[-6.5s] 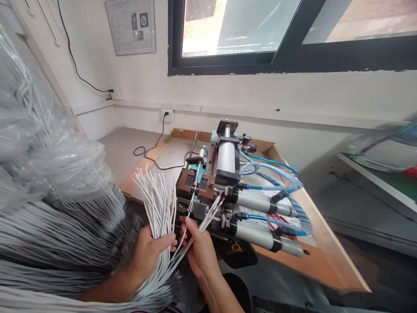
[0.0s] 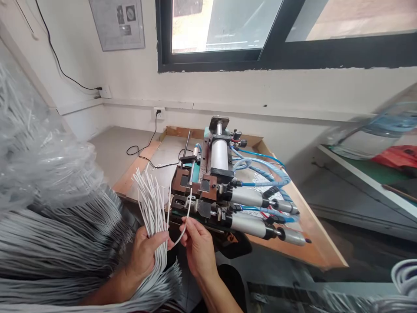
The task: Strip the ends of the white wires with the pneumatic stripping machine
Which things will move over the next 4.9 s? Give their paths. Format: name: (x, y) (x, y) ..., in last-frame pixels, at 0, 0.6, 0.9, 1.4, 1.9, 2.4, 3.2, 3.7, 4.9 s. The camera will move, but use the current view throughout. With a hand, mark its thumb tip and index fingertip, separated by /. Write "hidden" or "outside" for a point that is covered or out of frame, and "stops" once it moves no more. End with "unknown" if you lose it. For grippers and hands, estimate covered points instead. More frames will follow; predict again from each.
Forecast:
single white wire: (189, 209) (186, 207) (199, 213) (206, 219) (208, 226) hidden hidden hidden hidden
single white wire: (169, 205) (176, 199) (187, 199) (188, 204) (204, 217) hidden hidden hidden hidden
single white wire: hidden hidden hidden (173, 209) (190, 208) (186, 208) hidden hidden hidden
single white wire: hidden hidden hidden hidden hidden (172, 205) (180, 220) (175, 249) (188, 206)
left hand: (167, 232)/(167, 228) (171, 232)/(172, 232) (176, 239)/(177, 238) (171, 233)/(170, 230) (170, 233)/(171, 229) (171, 234)/(171, 239) (164, 226)/(162, 225) (164, 230)/(162, 221) (163, 222)/(161, 218)
right hand: (187, 219)/(182, 218) (185, 214)/(181, 215) (183, 217)/(176, 221) (185, 216)/(180, 221) (180, 224)/(176, 229) (178, 220)/(173, 221) (185, 253)/(179, 249) (185, 270)/(178, 267) (186, 214)/(183, 219)

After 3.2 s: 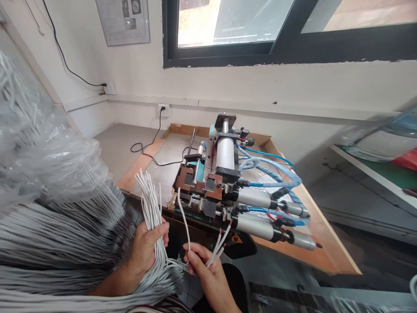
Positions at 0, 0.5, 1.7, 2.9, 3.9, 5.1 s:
bundle of white wires: (154, 223) (154, 223) (153, 219) (152, 221) (158, 228) (162, 217)
single white wire: (184, 219) (179, 247) (192, 205) hidden hidden hidden
right hand: (188, 252)/(182, 248) (189, 269)/(182, 266) (191, 213)/(187, 218) (181, 265)/(182, 281) (152, 260)/(143, 282) (191, 218)/(190, 219)

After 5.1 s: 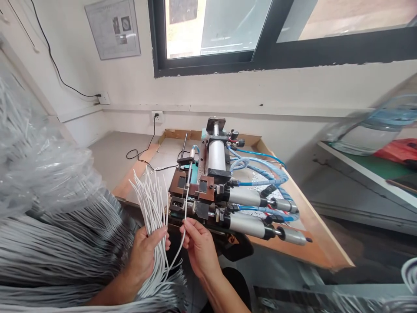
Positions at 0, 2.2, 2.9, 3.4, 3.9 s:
bundle of white wires: (156, 223) (154, 216) (150, 230) (155, 227) (159, 230)
single white wire: hidden hidden (186, 215) (184, 212) (194, 222)
left hand: (167, 228)/(165, 232) (168, 223)/(165, 220) (161, 235)/(162, 237) (165, 230)/(164, 231) (171, 239)/(172, 241)
right hand: (184, 221)/(184, 223) (194, 268)/(195, 276) (175, 234)/(170, 237) (182, 227)/(177, 232) (172, 234)/(168, 236)

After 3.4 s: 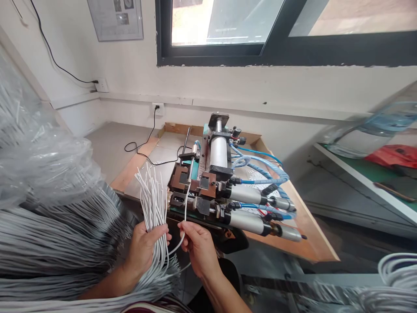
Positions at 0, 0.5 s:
single white wire: (186, 207) (196, 217)
left hand: (167, 224)/(165, 226) (172, 233)/(173, 235)
right hand: (183, 222)/(178, 226) (174, 229)/(169, 231)

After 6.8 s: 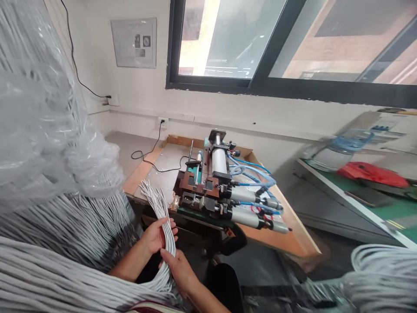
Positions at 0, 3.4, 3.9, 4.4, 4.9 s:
bundle of white wires: (165, 224) (164, 216) (164, 217) (163, 218) (170, 224)
single white wire: hidden (174, 195) (174, 195) (174, 195) (199, 202)

